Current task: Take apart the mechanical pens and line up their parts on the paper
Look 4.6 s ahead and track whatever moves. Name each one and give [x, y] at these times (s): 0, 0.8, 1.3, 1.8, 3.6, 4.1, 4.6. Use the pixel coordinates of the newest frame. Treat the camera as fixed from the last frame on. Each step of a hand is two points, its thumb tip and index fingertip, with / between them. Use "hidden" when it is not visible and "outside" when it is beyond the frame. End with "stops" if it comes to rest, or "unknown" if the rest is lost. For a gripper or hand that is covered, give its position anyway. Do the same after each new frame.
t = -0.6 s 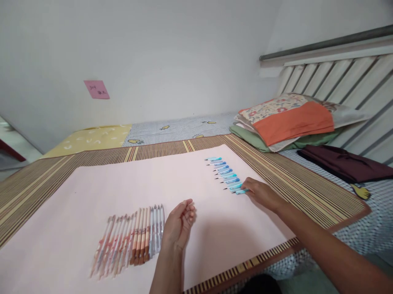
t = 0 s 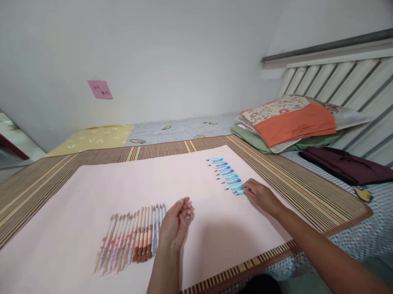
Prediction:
left hand: [183, 201]/[188, 199] [130, 205]/[130, 199] [120, 210]/[117, 205] [118, 211]/[115, 206] unknown
right hand: [248, 190]/[243, 191] [246, 198]/[243, 198] [202, 206]/[198, 213] [172, 222]/[168, 228] [158, 254]/[149, 254] [145, 257]/[137, 248] [139, 258]/[134, 247]

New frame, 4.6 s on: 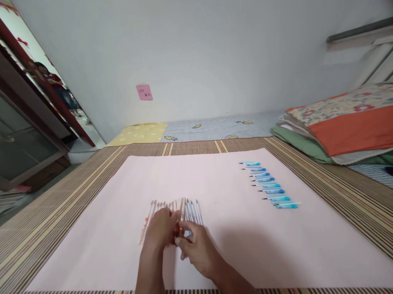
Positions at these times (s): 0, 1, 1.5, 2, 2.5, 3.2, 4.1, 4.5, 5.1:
bunch of pale blue pens: [193, 212] [193, 212] [189, 223] [178, 222] [189, 220] stops
bunch of peach pens with brown tops: [179, 220] [176, 214] [122, 219] [140, 212] [180, 209] [210, 220] [218, 224] stops
peach pen with brown top: hidden hidden hidden hidden hidden [209, 215] [216, 196] [231, 191] [236, 190]
peach pen front barrel: hidden hidden hidden hidden hidden hidden [199, 196] [200, 200] [205, 202]
left hand: [178, 211]/[177, 223] [179, 208]/[174, 215] [124, 205]/[118, 212] [136, 199]/[132, 204] [181, 191]/[178, 200] [207, 210]/[204, 212] [199, 195]/[197, 194] [210, 200]/[205, 197] [211, 196]/[210, 207]
right hand: [176, 242]/[171, 231] [177, 242]/[172, 225] [198, 227]/[194, 220] [181, 248]/[173, 221] [186, 227]/[180, 225] [212, 225]/[214, 234] [224, 197]/[220, 196] [223, 190]/[219, 194] [227, 190]/[225, 196]

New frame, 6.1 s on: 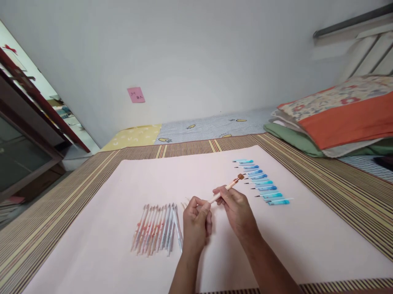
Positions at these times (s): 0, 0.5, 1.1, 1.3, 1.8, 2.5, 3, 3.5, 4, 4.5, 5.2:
peach pen with brown top: [228, 187] [224, 188] [219, 184] [224, 188] [210, 206] [197, 210] [196, 210] [207, 209] [211, 191] [225, 190] [227, 189]
peach pen front barrel: [209, 203] [208, 205] [200, 202] [203, 204] [190, 202] [185, 199] [185, 201] [189, 202] [190, 198] [195, 205] [196, 203]
left hand: [209, 201]/[208, 209] [207, 199]/[208, 213] [204, 198]/[203, 205] [209, 201]/[205, 205] [197, 203]/[194, 201] [188, 195]/[191, 200] [185, 193]/[187, 199] [191, 195]/[187, 204] [195, 197]/[193, 196] [198, 194]/[205, 207] [201, 196]/[199, 207]
right hand: [221, 187]/[214, 190] [217, 189]/[210, 194] [220, 187]/[213, 194] [215, 189]/[210, 191] [220, 193]/[215, 192] [197, 210]/[198, 223] [194, 211]/[198, 223] [203, 209]/[205, 216] [224, 186]/[219, 187] [213, 192]/[212, 192] [218, 189]/[215, 189]

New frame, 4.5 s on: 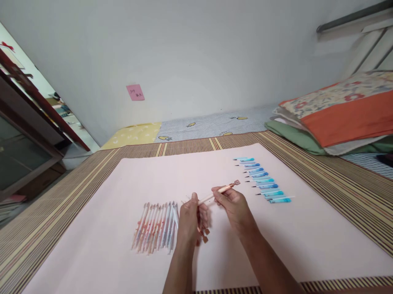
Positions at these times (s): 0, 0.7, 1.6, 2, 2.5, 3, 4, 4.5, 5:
peach pen with brown top: [226, 188] [228, 187] [228, 190] [227, 189] [246, 184] [241, 184] [229, 196] [224, 196] [232, 193]
peach pen front barrel: [196, 203] [197, 201] [197, 200] [199, 199] [196, 196] [189, 205] [207, 200] [212, 203] [211, 203]
white pen refill with black tip: [208, 199] [209, 196] [207, 192] [209, 195] [223, 189] [220, 193] [213, 187] [209, 189] [219, 185]
left hand: [198, 193]/[206, 206] [201, 194]/[200, 205] [198, 195]/[195, 206] [202, 196]/[199, 200] [189, 190]/[194, 206] [187, 192]/[191, 208] [204, 192]/[204, 204] [213, 199]/[215, 204] [208, 195]/[206, 204]
right hand: [214, 190]/[213, 190] [219, 187]/[216, 187] [224, 185]/[222, 187] [216, 188]/[215, 190] [235, 179]/[233, 186] [232, 180]/[230, 188] [221, 187]/[220, 190] [217, 189]/[215, 191] [226, 184]/[225, 187]

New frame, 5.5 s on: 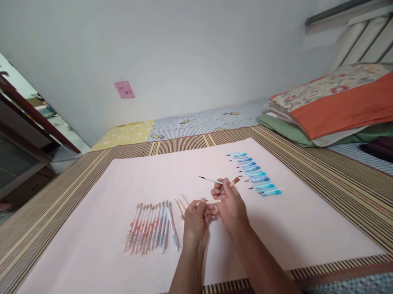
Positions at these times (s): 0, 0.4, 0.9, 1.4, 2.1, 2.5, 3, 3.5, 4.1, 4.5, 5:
peach pen with brown top: [232, 185] [232, 184] [231, 184] [231, 183] [237, 179] [221, 185] [220, 186] [219, 185] [219, 187] [220, 188] [223, 188]
peach pen front barrel: [210, 202] [214, 203] [215, 203] [216, 202] [193, 197] [194, 194] [199, 194] [195, 193] [197, 190] [195, 194] [199, 192]
white pen refill with black tip: [211, 180] [207, 182] [212, 181] [210, 182] [212, 185] [201, 196] [201, 197] [200, 193] [202, 189] [201, 195] [201, 195]
left hand: [209, 195]/[206, 203] [213, 197]/[210, 206] [212, 198]/[211, 205] [211, 202]/[212, 201] [189, 196]/[192, 197] [186, 192]/[191, 194] [194, 190]/[195, 194] [196, 192]/[195, 193] [194, 191]/[192, 194] [198, 193]/[196, 195] [193, 191]/[192, 192]
right hand: [224, 177]/[220, 181] [223, 177]/[219, 182] [223, 176]/[220, 181] [223, 176]/[219, 181] [227, 174]/[223, 181] [210, 182]/[209, 189] [208, 185]/[207, 189] [208, 185]/[207, 189] [217, 177]/[205, 186] [206, 185]/[203, 188] [209, 185]/[208, 191]

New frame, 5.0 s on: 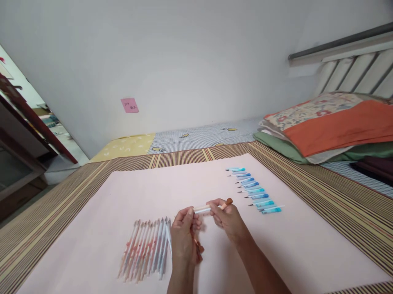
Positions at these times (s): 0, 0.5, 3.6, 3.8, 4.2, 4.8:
peach pen with brown top: [224, 205] [217, 207] [215, 172] stops
peach pen front barrel: [200, 209] [195, 210] [211, 173] stops
white pen refill with black tip: [202, 212] [198, 213] [210, 172] stops
left hand: [195, 208]/[193, 209] [191, 209]/[190, 210] [183, 210]/[185, 207] stops
right hand: [210, 202]/[209, 207] [207, 204]/[202, 203] [213, 175]/[214, 174] [213, 174]/[215, 170] [219, 168]/[214, 168] [222, 181]/[220, 183]

